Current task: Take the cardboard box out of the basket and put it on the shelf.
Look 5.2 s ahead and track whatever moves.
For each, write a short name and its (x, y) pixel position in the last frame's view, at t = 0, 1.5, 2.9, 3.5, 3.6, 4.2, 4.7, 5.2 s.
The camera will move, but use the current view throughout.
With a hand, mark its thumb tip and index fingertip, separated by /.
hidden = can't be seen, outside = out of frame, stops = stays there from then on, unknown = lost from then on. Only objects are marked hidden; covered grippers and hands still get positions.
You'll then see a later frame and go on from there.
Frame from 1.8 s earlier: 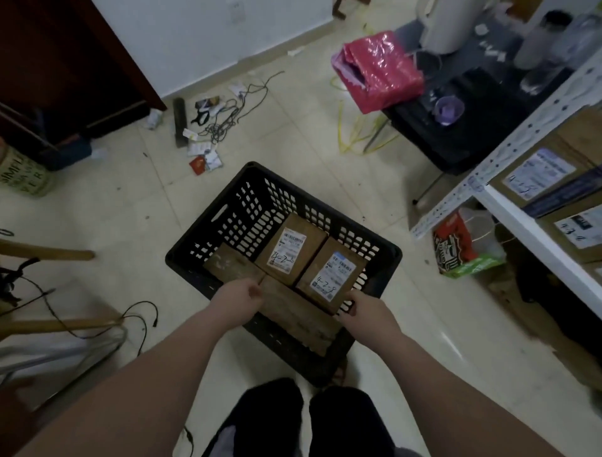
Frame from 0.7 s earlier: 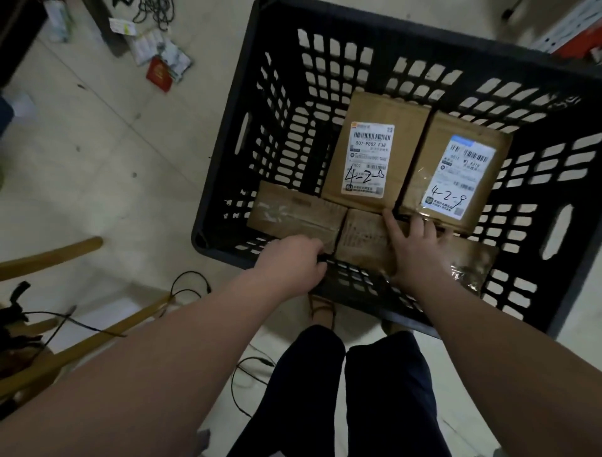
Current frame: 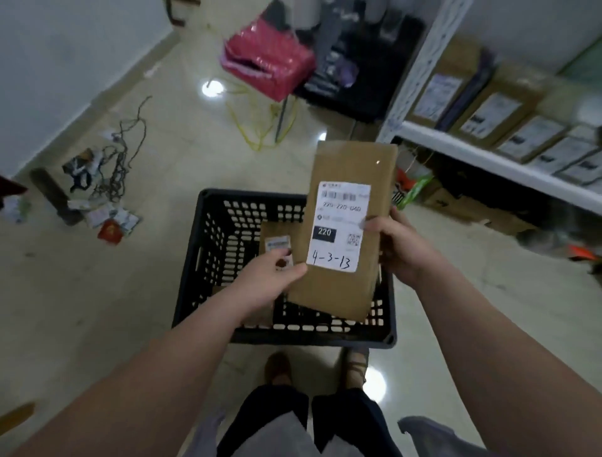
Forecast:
long cardboard box labeled 4-3-13: (343, 229) outside outside outside outside outside outside outside
left hand: (307, 263)/(296, 247) outside outside outside outside outside outside outside
right hand: (359, 232)/(364, 209) outside outside outside outside outside outside outside

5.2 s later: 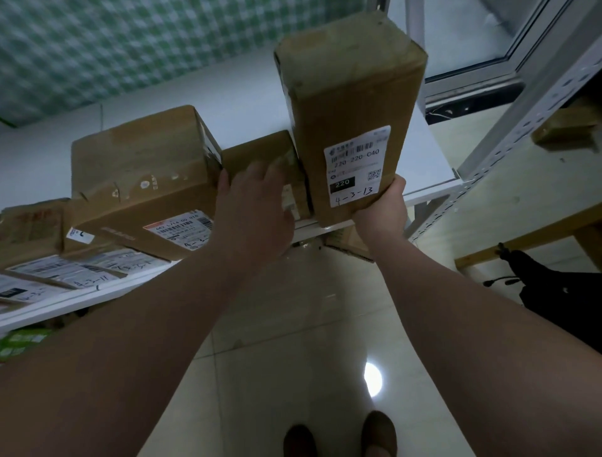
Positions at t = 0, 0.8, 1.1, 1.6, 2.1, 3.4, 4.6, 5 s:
long cardboard box labeled 4-3-13: (350, 121) (349, 113) (353, 114) (361, 113) (357, 115) (332, 150) stops
left hand: (286, 202)/(284, 152) (319, 152)/(280, 55) (317, 142)/(285, 62) (338, 125)/(315, 57) (329, 128)/(303, 32) outside unknown
right hand: (358, 204)/(380, 179) (356, 190)/(371, 173) (361, 178)/(375, 171) (392, 161)/(386, 151) (388, 156)/(393, 149) outside outside outside

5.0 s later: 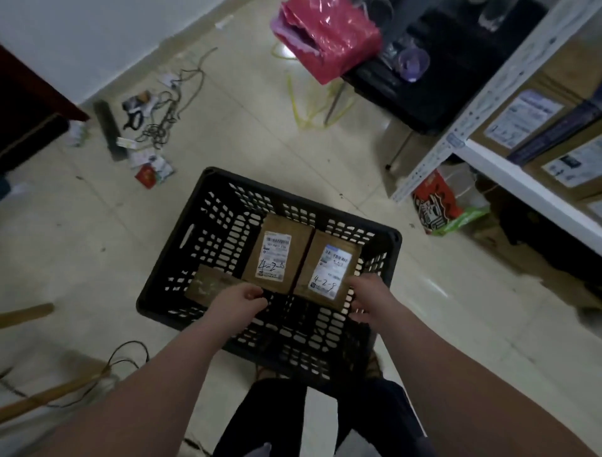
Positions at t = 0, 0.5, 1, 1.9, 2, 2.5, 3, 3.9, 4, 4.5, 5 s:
cardboard box with blue-marked label 4-2-9: (328, 270) (328, 270) (329, 265) (324, 256) (333, 249) (440, 258) hidden hidden hidden hidden hidden
left hand: (266, 298)/(263, 291) (256, 289)/(253, 269) (254, 293)/(254, 270) (312, 264)/(303, 246) (320, 260)/(311, 228) (382, 265)/(386, 252) unknown
right hand: (340, 280)/(348, 280) (303, 280)/(347, 274) (295, 275)/(349, 267) (294, 260)/(367, 254) (297, 253)/(377, 242) (483, 295)/(484, 273) unknown

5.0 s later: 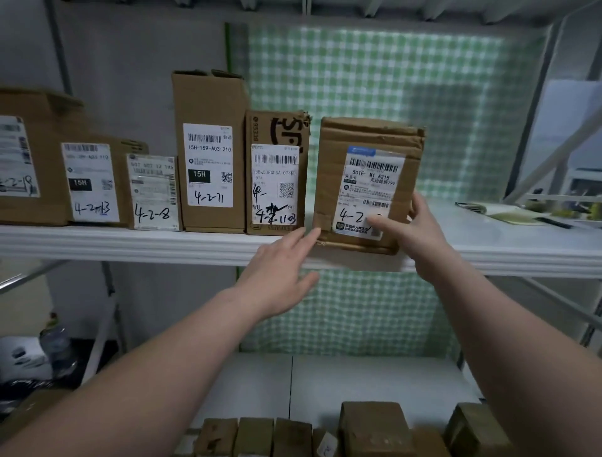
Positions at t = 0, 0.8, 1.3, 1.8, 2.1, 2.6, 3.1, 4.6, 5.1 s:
cardboard box with blue-marked label 4-2-9: (367, 185) (352, 178) (352, 177) (346, 179) stops
left hand: (321, 269)/(319, 223) (316, 279)/(308, 235) (311, 287)/(306, 238) outside outside unknown
right hand: (362, 220)/(392, 187) (357, 217)/(385, 184) (365, 219)/(395, 204) (194, 387)/(188, 389) outside unknown

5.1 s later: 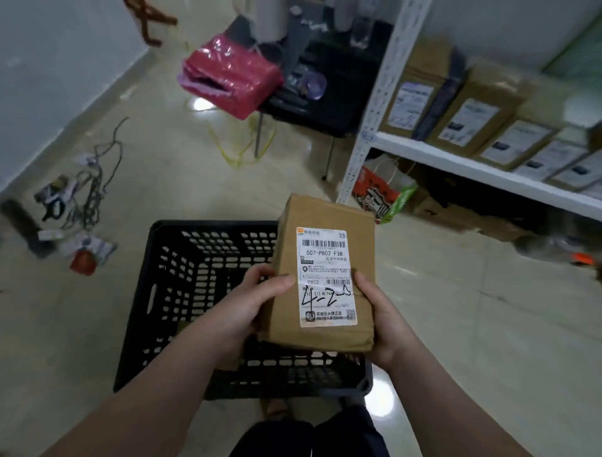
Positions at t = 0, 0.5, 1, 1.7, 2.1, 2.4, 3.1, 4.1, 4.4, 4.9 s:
cardboard box with orange-logo label 507-P802: (322, 274) outside hidden hidden hidden hidden hidden hidden hidden hidden
left hand: (295, 281)/(288, 273) outside/(575, 230) unknown
right hand: (351, 273)/(324, 279) outside unknown

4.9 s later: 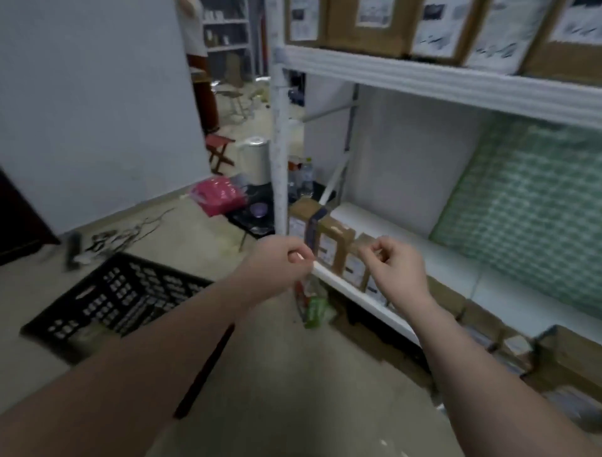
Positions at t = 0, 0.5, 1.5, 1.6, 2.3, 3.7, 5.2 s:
small cardboard box labeled 4-2-6: (94, 339) (94, 339) (94, 339) (85, 339) (112, 320) (483, 242) outside
left hand: (311, 260)/(313, 264) (71, 301)/(79, 307) (49, 333)/(53, 328) (45, 332)/(50, 329) (54, 321)/(54, 322) (426, 285)/(449, 243) outside
right hand: (360, 249)/(366, 263) (177, 283)/(186, 300) (92, 339)/(112, 321) (88, 346)/(107, 323) (104, 327)/(139, 305) (448, 300)/(478, 267) outside

